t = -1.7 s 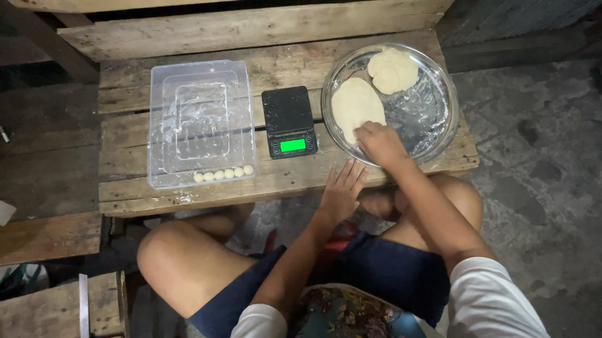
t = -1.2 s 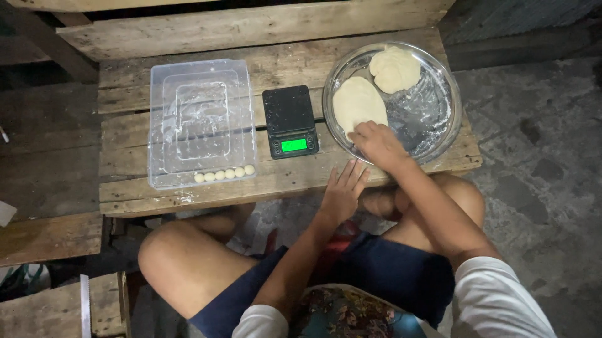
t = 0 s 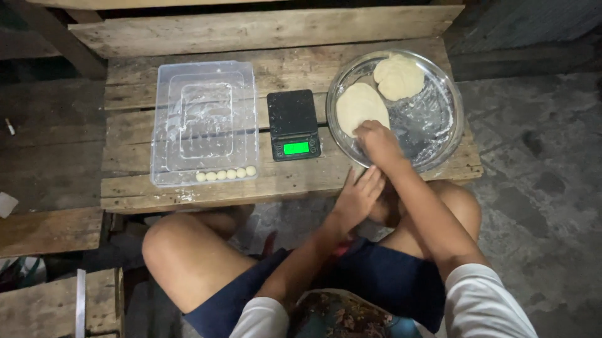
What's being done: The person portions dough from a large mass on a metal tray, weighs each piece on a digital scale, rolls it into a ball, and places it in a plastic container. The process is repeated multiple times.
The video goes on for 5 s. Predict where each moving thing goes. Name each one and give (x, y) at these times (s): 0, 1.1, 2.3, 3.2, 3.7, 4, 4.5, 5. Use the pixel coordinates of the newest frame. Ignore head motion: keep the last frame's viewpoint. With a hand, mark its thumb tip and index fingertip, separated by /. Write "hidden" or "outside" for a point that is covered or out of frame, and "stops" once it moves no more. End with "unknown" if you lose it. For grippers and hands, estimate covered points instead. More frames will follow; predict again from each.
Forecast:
small flat dough piece: hidden (414, 124) (346, 161) (288, 115) (288, 110) (287, 108) (288, 111) (294, 119)
left hand: (375, 201)/(383, 183) (363, 205)/(376, 174) (352, 162)/(343, 159) (299, 118)/(290, 118) (298, 111)/(292, 112) (293, 109)/(291, 111) (294, 114)/(286, 106) (289, 118)/(288, 112)
right hand: (356, 137)/(355, 138) (435, 125)/(432, 115) (356, 161)/(359, 150) (381, 144)/(382, 135) (383, 138)/(385, 130) (382, 138)/(384, 131) (378, 139)/(381, 132) (377, 142)/(380, 133)

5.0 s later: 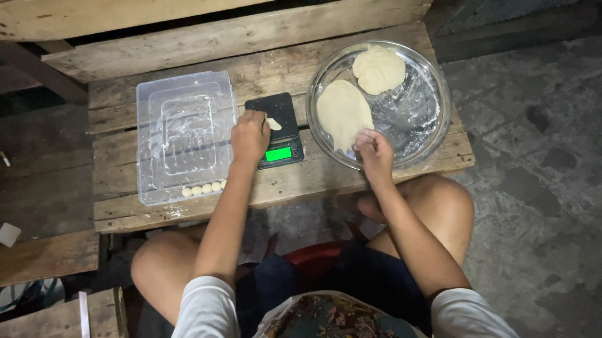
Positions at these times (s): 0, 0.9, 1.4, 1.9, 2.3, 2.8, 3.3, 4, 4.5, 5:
left hand: (267, 125)/(266, 119) (296, 215)/(297, 218) (302, 222)/(302, 221) (304, 223)/(303, 222) (306, 223)/(304, 222) (305, 226)/(305, 222) (309, 227)/(314, 218) (309, 230)/(313, 225) stops
right hand: (357, 141)/(360, 132) (350, 156)/(338, 144) (348, 143)/(344, 138) (346, 140)/(345, 136) (343, 140)/(344, 142) (351, 142)/(345, 134) (328, 124)/(319, 100) (264, 125)/(257, 109) (265, 125)/(257, 107) (311, 130)/(310, 121)

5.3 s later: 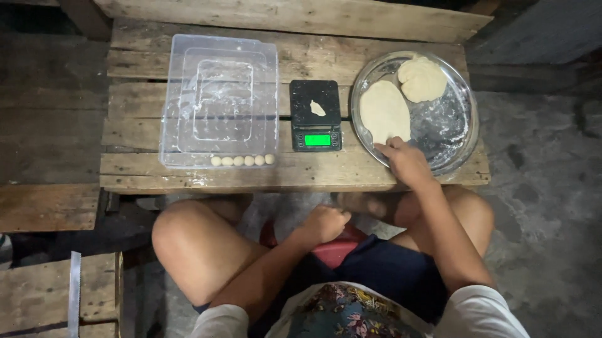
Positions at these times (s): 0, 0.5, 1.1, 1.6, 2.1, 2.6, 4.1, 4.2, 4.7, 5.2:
tiny dough bit: hidden hidden hidden hidden hidden hidden (332, 136) (332, 137) (330, 115) (322, 110)
left hand: (344, 225)/(346, 219) (341, 225)/(341, 221) (327, 259)/(329, 251) (319, 270)/(327, 268) (321, 250)/(323, 240) (317, 237)/(317, 236) (321, 234)/(323, 232) (321, 235)/(323, 234) stops
right hand: (390, 157)/(379, 149) (386, 145)/(388, 139) (386, 151)/(391, 146) (396, 145)/(394, 146) (380, 147)/(376, 140) (382, 142)/(387, 134) (339, 135)/(341, 132) (338, 137)/(339, 134) (336, 113)/(335, 114) (325, 102)/(321, 98)

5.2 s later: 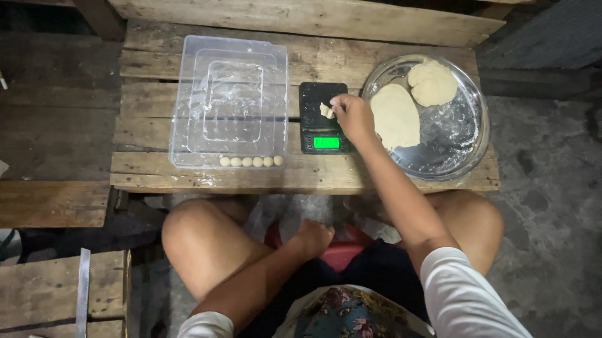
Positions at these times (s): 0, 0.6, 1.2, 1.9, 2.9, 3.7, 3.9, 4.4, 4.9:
thin dough strip: hidden hidden hidden hidden hidden (398, 148) (399, 145) (398, 142) (386, 130)
right hand: (334, 105)/(330, 101) (335, 105)/(329, 98) (337, 106)/(328, 96) (400, 149)/(401, 136) (392, 144)/(394, 136) (401, 147)/(401, 146) (405, 141)/(402, 144) (404, 139)/(402, 140) (391, 124)/(384, 127)

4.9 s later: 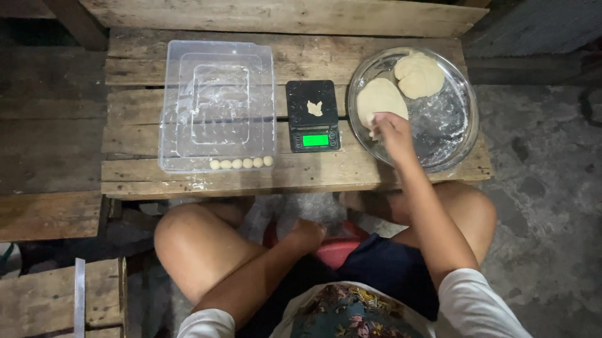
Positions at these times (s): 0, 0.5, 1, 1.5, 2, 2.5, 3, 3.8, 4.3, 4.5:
thin dough strip: (372, 124) (326, 105) (323, 118) (323, 118) (324, 118) (326, 116) (332, 168) (335, 182) (332, 185) (319, 175)
left hand: (318, 237)/(320, 231) (320, 234)/(320, 232) (321, 238)/(322, 235) (319, 240)/(323, 234) (319, 238)/(322, 233) (322, 238)/(322, 234) (315, 165)/(329, 170) (335, 183)/(334, 185) (326, 184)/(328, 188) (321, 176)/(322, 177)
right hand: (377, 117)/(370, 121) (333, 100)/(328, 98) (340, 96)/(335, 94) (339, 127)/(339, 122) (332, 130)/(331, 125) (333, 120)/(332, 120) (337, 164)/(336, 162) (338, 176)/(336, 175) (337, 185)/(334, 183) (344, 184)/(340, 185)

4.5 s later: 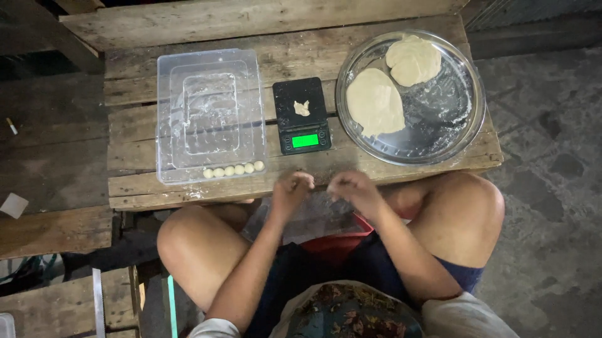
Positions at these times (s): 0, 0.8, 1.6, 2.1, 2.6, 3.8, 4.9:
thin dough strip: (306, 178) (298, 104) hidden hidden hidden hidden hidden
left hand: (308, 178)/(312, 179) (300, 107)/(297, 105) (300, 108)/(300, 112) (293, 140)/(292, 126) (261, 155)/(256, 141) (289, 161)/(287, 155) (338, 173)/(339, 183)
right hand: (331, 186)/(328, 187) (383, 112)/(384, 113) (383, 111)/(383, 112) (397, 97)/(397, 92) (387, 103)/(388, 102) (330, 137)/(332, 134) (344, 179)/(341, 175)

